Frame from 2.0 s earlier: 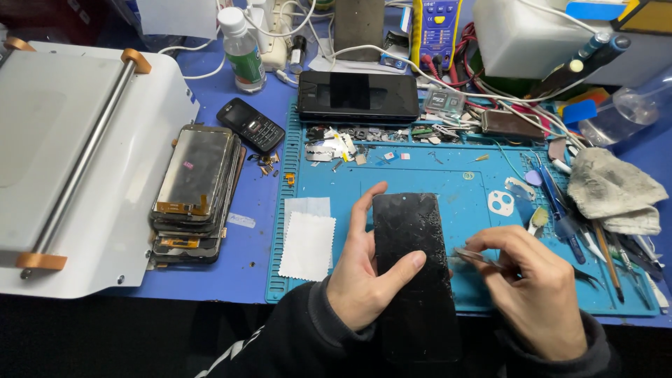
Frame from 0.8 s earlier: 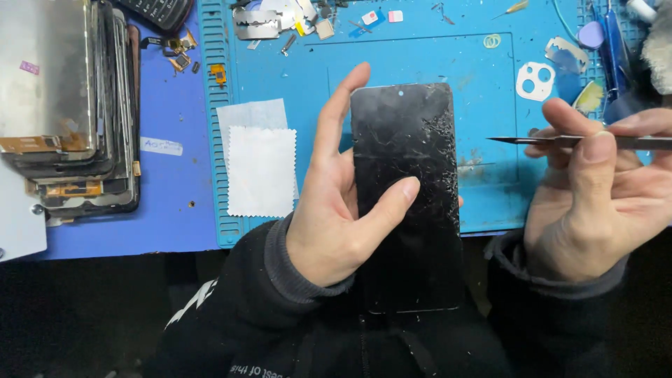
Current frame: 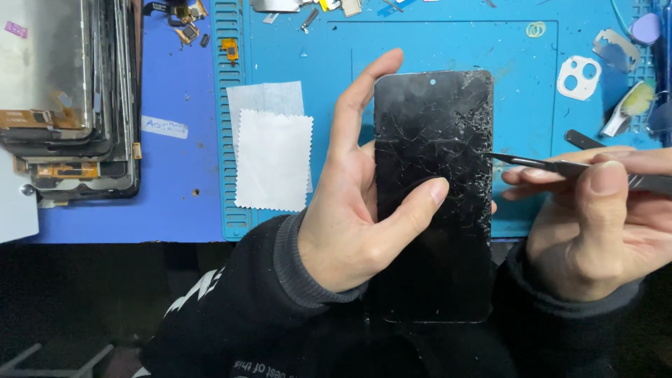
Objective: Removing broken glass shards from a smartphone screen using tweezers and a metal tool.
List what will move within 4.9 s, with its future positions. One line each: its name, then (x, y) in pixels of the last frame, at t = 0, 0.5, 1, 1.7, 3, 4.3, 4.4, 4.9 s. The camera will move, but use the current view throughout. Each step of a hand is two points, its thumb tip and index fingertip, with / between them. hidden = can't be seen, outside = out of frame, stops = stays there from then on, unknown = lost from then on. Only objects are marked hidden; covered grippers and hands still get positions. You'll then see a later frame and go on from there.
metal scalpel: (598, 173) (601, 172) (592, 173) (597, 170) (617, 180) (618, 179) (624, 175) (606, 169)
left hand: (439, 189)/(390, 57) (427, 182)/(369, 63) (426, 185)/(370, 69) (436, 194)/(392, 70) (434, 193)/(383, 69) (439, 195)/(390, 68) (438, 194)/(389, 68) (437, 193)/(384, 72)
right hand: (612, 175)/(601, 171) (618, 185)/(591, 185) (606, 176)/(585, 183) (592, 169)/(576, 174) (599, 190)/(586, 173) (626, 186)/(601, 174) (636, 187)/(607, 172) (659, 195)/(614, 163)

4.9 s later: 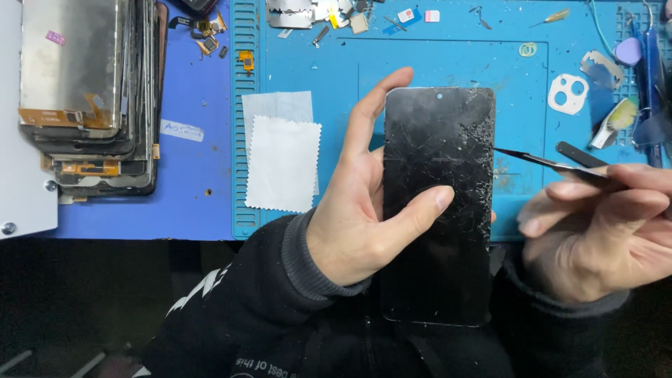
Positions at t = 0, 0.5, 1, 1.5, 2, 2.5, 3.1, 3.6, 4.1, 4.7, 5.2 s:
cracked black smartphone screen: (437, 206) (436, 205) (439, 205) (436, 209) (443, 216) (451, 213) (450, 224) (448, 222) (442, 228) (438, 235) (441, 219)
metal scalpel: (604, 181) (611, 182) (606, 188) (606, 189) (609, 178) (619, 166) (615, 159) (615, 155) (612, 156) (626, 169) (628, 178)
left hand: (444, 197)/(397, 81) (442, 196)/(396, 81) (445, 198)/(399, 81) (444, 196)/(395, 78) (456, 202)/(421, 84) (463, 202)/(436, 82) (465, 205)/(437, 84) (462, 203)/(433, 84) (459, 204)/(433, 82) (451, 201)/(436, 89) (452, 200)/(415, 82)
right hand: (652, 207)/(612, 176) (662, 209)/(630, 167) (660, 205)/(610, 192) (663, 211)/(604, 195) (669, 179)/(609, 183) (667, 155)/(606, 177) (648, 142)/(595, 176) (640, 142)/(591, 171) (606, 160)/(579, 158) (626, 174)/(595, 174) (659, 179)/(600, 193)

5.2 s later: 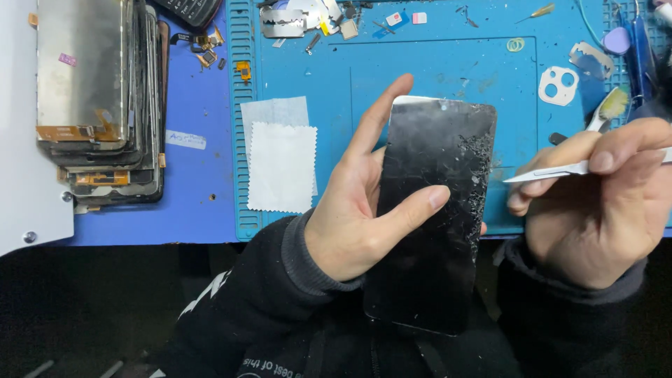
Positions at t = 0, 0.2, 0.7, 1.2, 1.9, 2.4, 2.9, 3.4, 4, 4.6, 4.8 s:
cracked black smartphone screen: (430, 214) (432, 215) (430, 222) (428, 219) (433, 212) (432, 212) (432, 200) (431, 200) (424, 194) stops
metal scalpel: (614, 164) (597, 164) (589, 160) (609, 169) (594, 178) (599, 172) (617, 189) (591, 211) (619, 171) (603, 164) (600, 169)
left hand: (439, 195)/(397, 85) (442, 197)/(404, 88) (440, 197)/(407, 89) (439, 194)/(403, 84) (443, 196)/(402, 83) (441, 194)/(397, 81) (442, 190)/(394, 76) (439, 188)/(388, 74) (430, 177)/(379, 67) stops
right hand: (643, 163)/(589, 181) (620, 159)/(573, 178) (600, 157)/(564, 165) (625, 174)/(573, 172) (613, 181)/(568, 187) (614, 180)/(570, 181) (583, 165)/(584, 165) (482, 167)/(491, 156) (564, 144)/(546, 147) (523, 149)/(554, 136) (518, 151)/(554, 142)

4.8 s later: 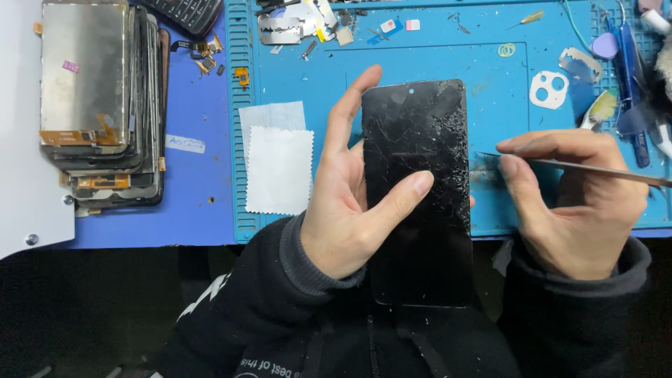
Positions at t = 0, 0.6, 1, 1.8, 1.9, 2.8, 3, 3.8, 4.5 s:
cracked black smartphone screen: (419, 193) (421, 193) (420, 195) (420, 199) (419, 199) (427, 201) (430, 202) (433, 205) (428, 218)
metal scalpel: (586, 168) (589, 192) (594, 170) (597, 158) (611, 167) (585, 134) (583, 137) (576, 130) (574, 122)
left hand: (424, 179)/(374, 74) (426, 182)/(369, 76) (425, 181)/(371, 71) (426, 183)/(373, 78) (425, 183)/(373, 77) (437, 188)/(396, 83) (441, 188)/(399, 82) (447, 196)/(409, 86) (441, 195)/(409, 94)
right hand: (508, 154)/(541, 143) (505, 155)/(533, 136) (525, 154)/(522, 140) (539, 146)/(529, 137) (574, 157)/(560, 142) (607, 138)/(583, 143) (628, 130)/(578, 155) (586, 109)/(552, 152) (582, 127)/(540, 163)

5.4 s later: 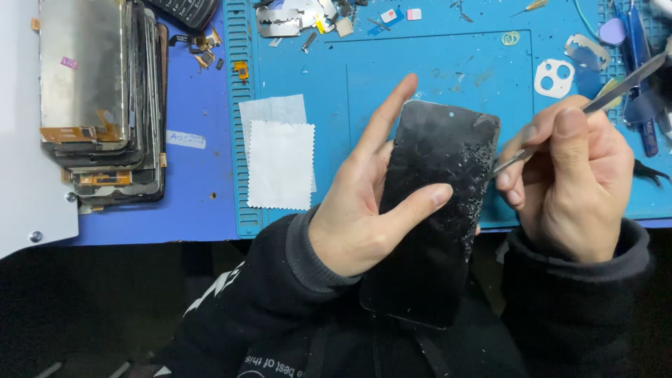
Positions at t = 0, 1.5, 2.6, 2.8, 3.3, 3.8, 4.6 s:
cracked black smartphone screen: (429, 214) (426, 199) stops
metal scalpel: (580, 113) (588, 140) (592, 138) (585, 143) (579, 144) (576, 139) (590, 139)
left hand: (444, 194)/(406, 86) (437, 185)/(392, 80) (437, 184)/(391, 78) (435, 183)/(390, 79) (437, 186)/(394, 81) (439, 189)/(394, 82) (433, 183)/(389, 81)
right hand: (578, 118)/(538, 158) (590, 142)/(559, 157) (601, 126)/(565, 155) (598, 133)/(562, 155) (583, 133)/(554, 156) (580, 129)/(549, 154) (598, 142)/(564, 152)

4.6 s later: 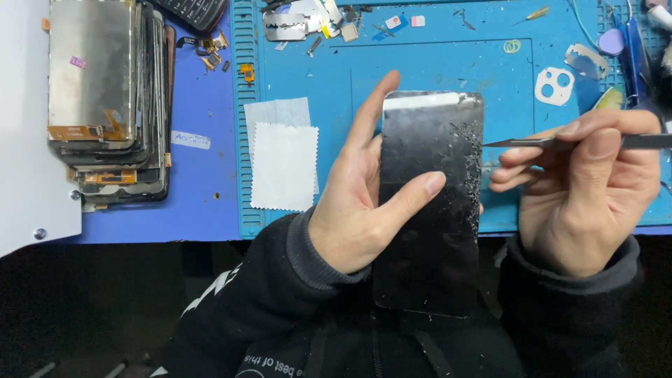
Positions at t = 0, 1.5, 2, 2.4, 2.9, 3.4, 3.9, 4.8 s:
metal scalpel: (593, 142) (616, 158) (612, 195) (600, 181) (576, 195) (574, 228) (578, 204) (588, 202)
right hand: (601, 145)/(566, 154) (557, 159)/(548, 157) (528, 150)/(526, 140) (527, 160)/(527, 151) (539, 183)/(544, 183) (510, 194)/(536, 184) (533, 172)/(547, 171) (537, 165)/(561, 169)

